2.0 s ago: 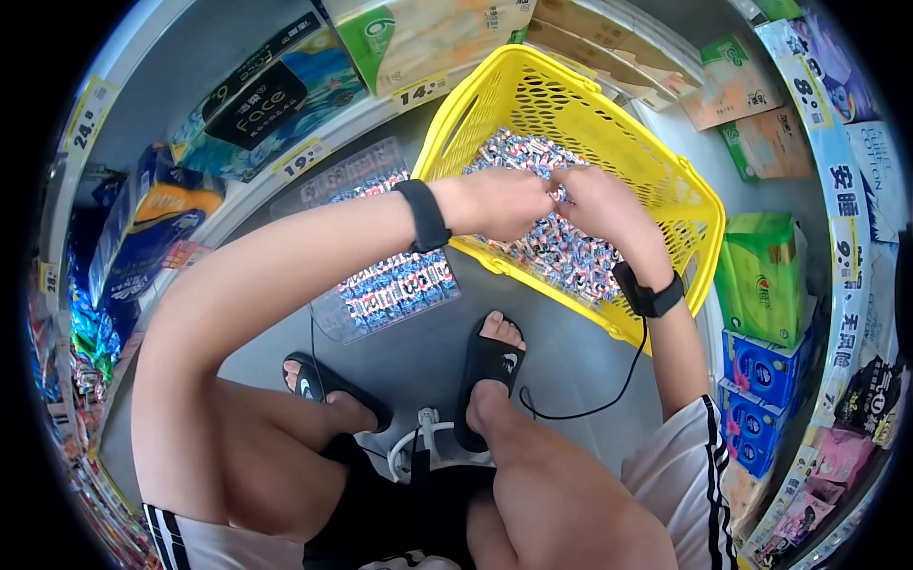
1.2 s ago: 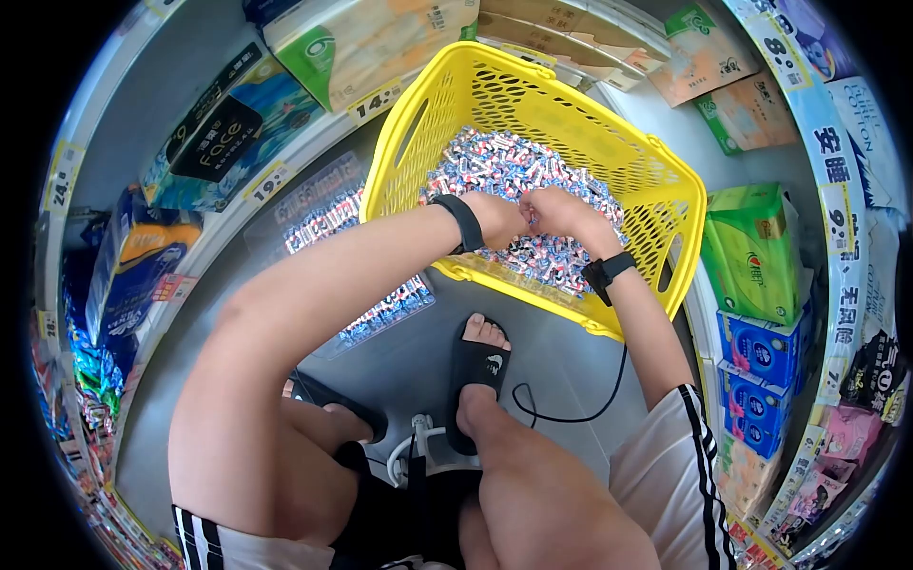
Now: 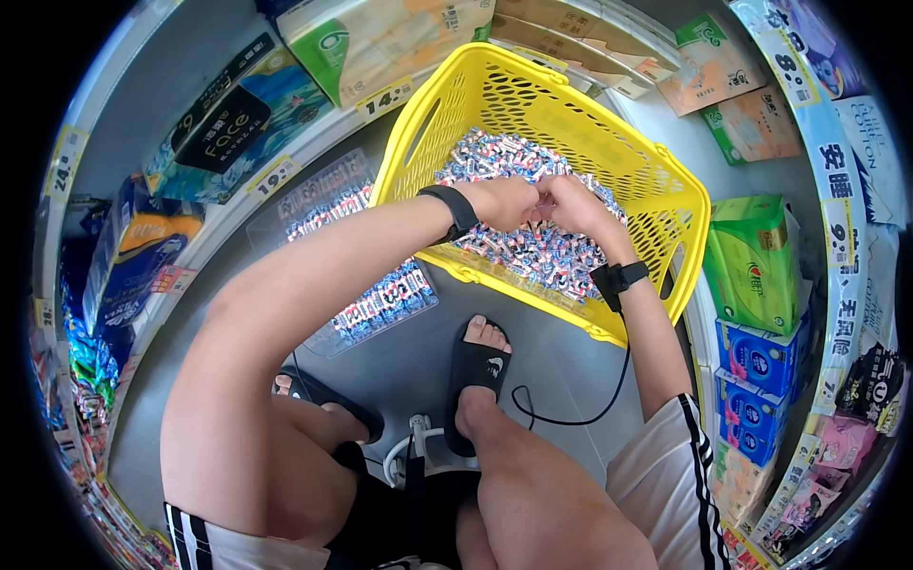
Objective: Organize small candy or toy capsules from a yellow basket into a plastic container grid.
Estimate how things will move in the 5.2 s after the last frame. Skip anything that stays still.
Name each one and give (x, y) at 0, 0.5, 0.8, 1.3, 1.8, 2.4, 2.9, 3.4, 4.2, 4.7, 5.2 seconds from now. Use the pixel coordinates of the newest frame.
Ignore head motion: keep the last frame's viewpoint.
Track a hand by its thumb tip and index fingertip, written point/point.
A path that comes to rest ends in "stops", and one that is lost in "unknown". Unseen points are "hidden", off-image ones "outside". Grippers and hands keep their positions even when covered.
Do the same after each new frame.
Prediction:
small blue, white and red wrapped candy: (545, 204) (540, 203) (537, 205) (534, 205) (520, 195) (369, 253) (307, 276) (316, 241) (330, 221) stops
left hand: (504, 217)/(520, 211) (513, 214)/(517, 201) (517, 218)/(512, 205) (514, 217)/(507, 205) (490, 205)/(487, 196) (359, 267)/(356, 247) (308, 276)/(311, 268) (302, 237)/(291, 222) (311, 261)/(322, 222) (306, 265)/(323, 227) (308, 272)/(320, 228)
right hand: (540, 211)/(532, 201) (530, 218)/(527, 200) (528, 221)/(526, 203) (524, 216)/(525, 202) (512, 207)/(512, 190) (383, 259)/(374, 237) (324, 271)/(315, 264) (320, 244)/(324, 235) (335, 220)/(335, 211) (337, 220)/(333, 212) (332, 219)/(328, 205)

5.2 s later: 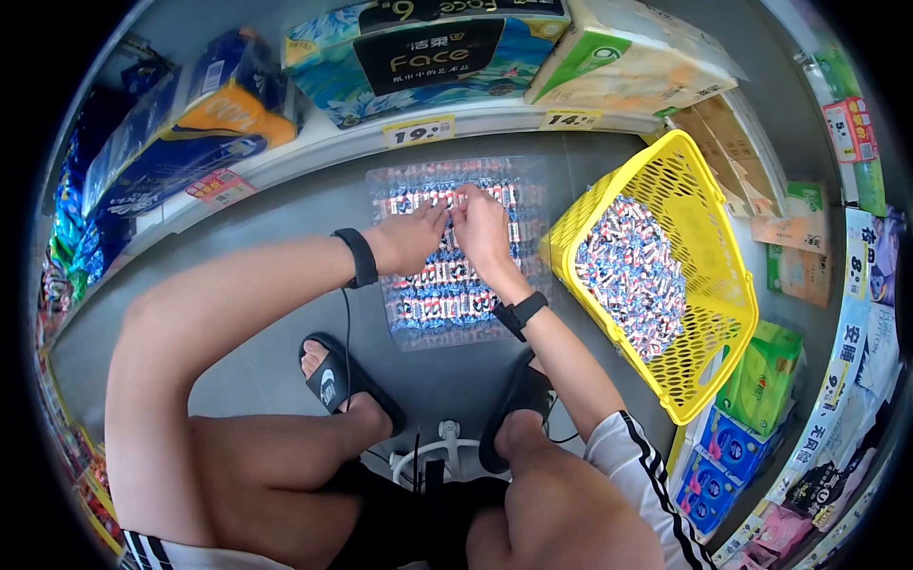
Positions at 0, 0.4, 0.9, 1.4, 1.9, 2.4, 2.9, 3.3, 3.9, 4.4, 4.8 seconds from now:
left hand: (411, 250)/(440, 208) (441, 270)/(456, 243) (491, 307)/(504, 292) (617, 339)/(638, 333) (651, 294)/(652, 292) (633, 292)/(629, 286) (619, 306)/(632, 299) (614, 312)/(628, 297) (610, 304)/(635, 292) (618, 295)/(632, 277) (627, 299)/(637, 292)
right hand: (461, 206)/(462, 189) (480, 235)/(478, 222) (532, 304)/(535, 295) (665, 339)/(665, 325) (674, 287)/(674, 275) (641, 288)/(633, 277) (644, 285)/(625, 274) (644, 288)/(627, 282) (643, 285)/(625, 276) (644, 269)/(635, 253) (651, 270)/(642, 260)

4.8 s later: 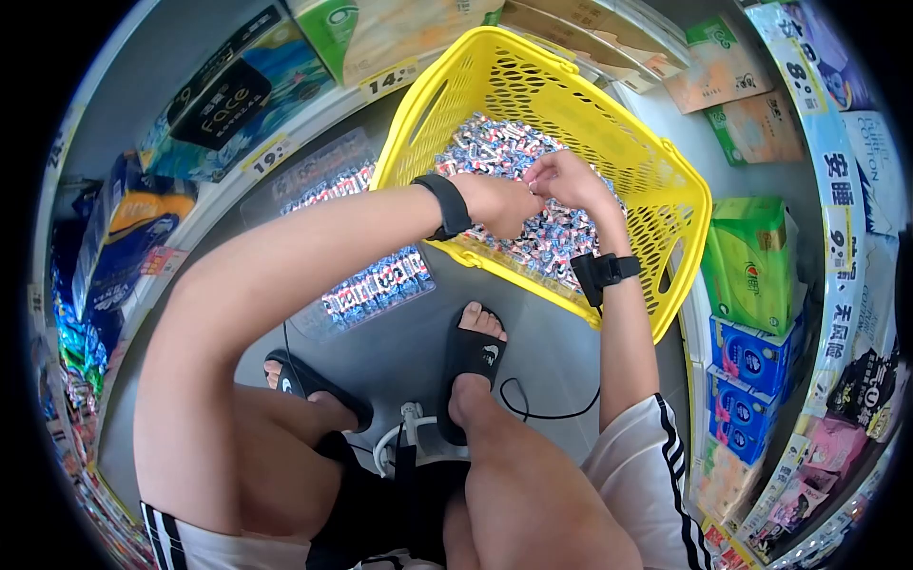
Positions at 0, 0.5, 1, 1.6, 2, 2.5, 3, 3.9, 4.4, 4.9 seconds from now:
small blue, white and red wrapped candy: (534, 187) (472, 199) (338, 232) (290, 261) (298, 245) (309, 224) (319, 206) (324, 202) (323, 203) (309, 202)
left hand: (508, 221)/(528, 211) (461, 217)/(452, 209) (342, 243)/(345, 222) (293, 266)/(288, 252) (298, 244)/(298, 235) (301, 228)/(302, 210) (306, 251)/(310, 210) (308, 252)/(322, 207) (306, 253)/(321, 207) (303, 264)/(313, 228)
right hand: (539, 182)/(527, 176) (483, 189)/(476, 182) (357, 227)/(351, 214) (303, 255)/(311, 254) (308, 246)/(308, 231) (321, 228)/(324, 219) (331, 203)/(339, 203) (332, 203)/(333, 194) (331, 205)/(331, 193) (323, 220)/(319, 203)

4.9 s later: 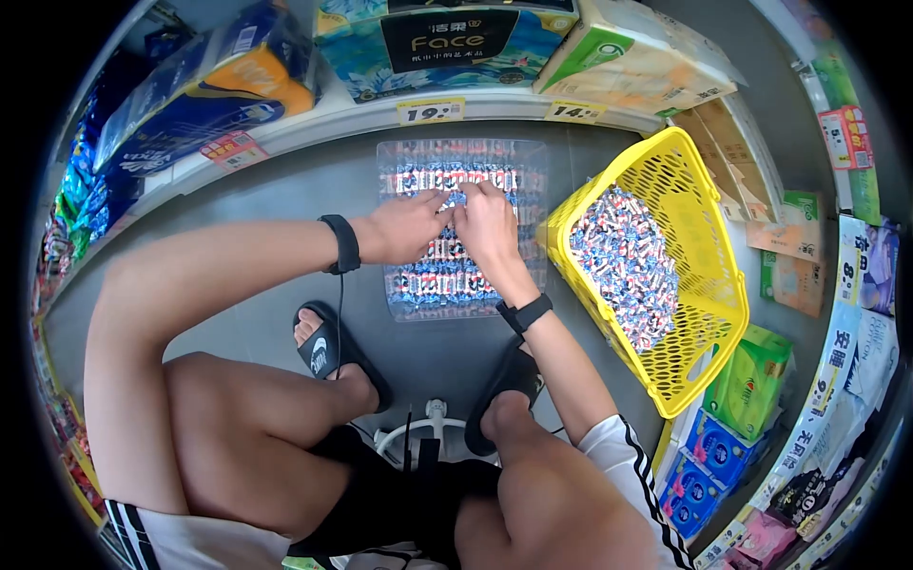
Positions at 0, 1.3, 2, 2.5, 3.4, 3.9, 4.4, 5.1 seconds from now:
left hand: (421, 235)/(447, 205) (640, 300)/(647, 297) (631, 254)/(627, 250) (599, 267)/(598, 252) (611, 260)/(616, 258) (616, 278)/(617, 263) (618, 283)/(621, 265) (627, 278)/(622, 259)
right hand: (463, 204)/(465, 184) (660, 312)/(659, 300) (652, 258)/(651, 255) (615, 271)/(613, 247) (608, 259)/(612, 250) (624, 278)/(630, 264) (634, 284)/(641, 272) (636, 274)/(635, 266)

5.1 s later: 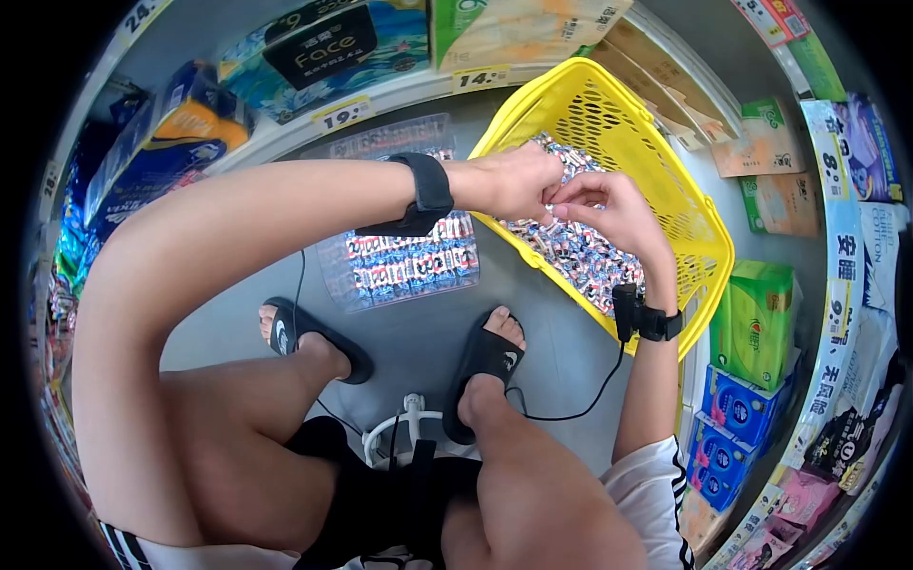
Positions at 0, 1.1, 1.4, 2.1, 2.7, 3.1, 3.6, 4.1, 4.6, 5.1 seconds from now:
small blue, white and red wrapped candy: (549, 209) (372, 199) (383, 198) (389, 172) (391, 171) (392, 172) (393, 171) (404, 181) hidden hidden
left hand: (547, 217)/(539, 200) (370, 201)/(370, 189) (352, 229)/(369, 202) (352, 208)/(383, 176) (356, 214)/(388, 173) (355, 218)/(385, 177) (357, 221)/(387, 177) (385, 238)/(402, 215) (459, 286)/(479, 264) (565, 246)/(580, 229)
right hand: (557, 210)/(555, 203) (383, 205)/(375, 188) (395, 198)/(397, 191) (398, 172)/(406, 161) (399, 173)/(402, 169) (399, 174)/(401, 166) (399, 177)/(403, 164) (423, 210)/(421, 197) (498, 267)/(492, 251) (605, 240)/(601, 237)

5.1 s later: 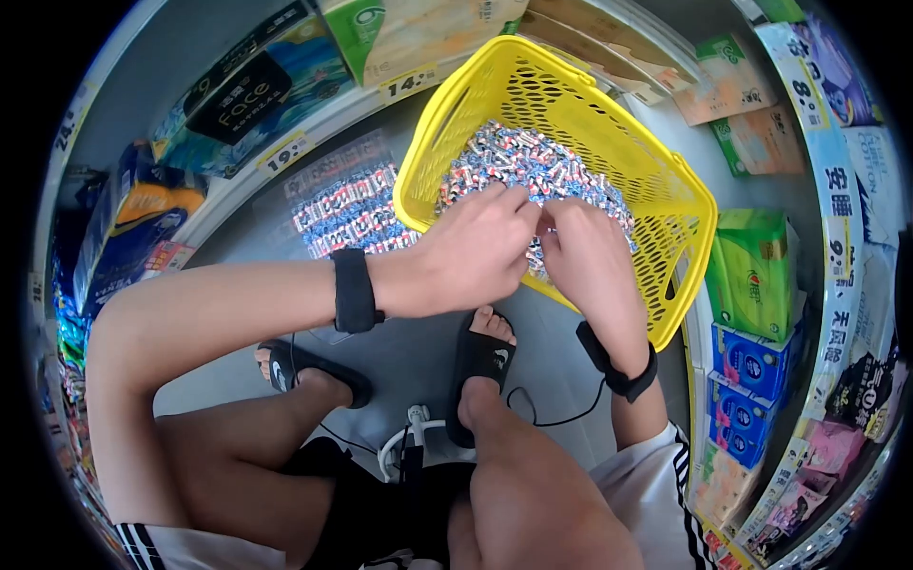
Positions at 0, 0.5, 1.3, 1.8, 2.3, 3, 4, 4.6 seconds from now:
small blue, white and red wrapped candy: hidden hidden hidden hidden (542, 160) (546, 169) hidden (341, 267)
left hand: (512, 245)/(525, 223) (518, 211)/(508, 197) (502, 197)/(499, 191) (507, 177)/(511, 159) (531, 173)/(521, 166) (527, 185)/(519, 182) (355, 280)/(364, 264) (320, 279)/(338, 243)
right hand: (558, 228)/(553, 225) (547, 183)/(546, 179) (518, 183)/(514, 164) (519, 175)/(520, 166) (530, 174)/(532, 164) (545, 178)/(549, 176) (393, 276)/(386, 269) (353, 274)/(353, 265)

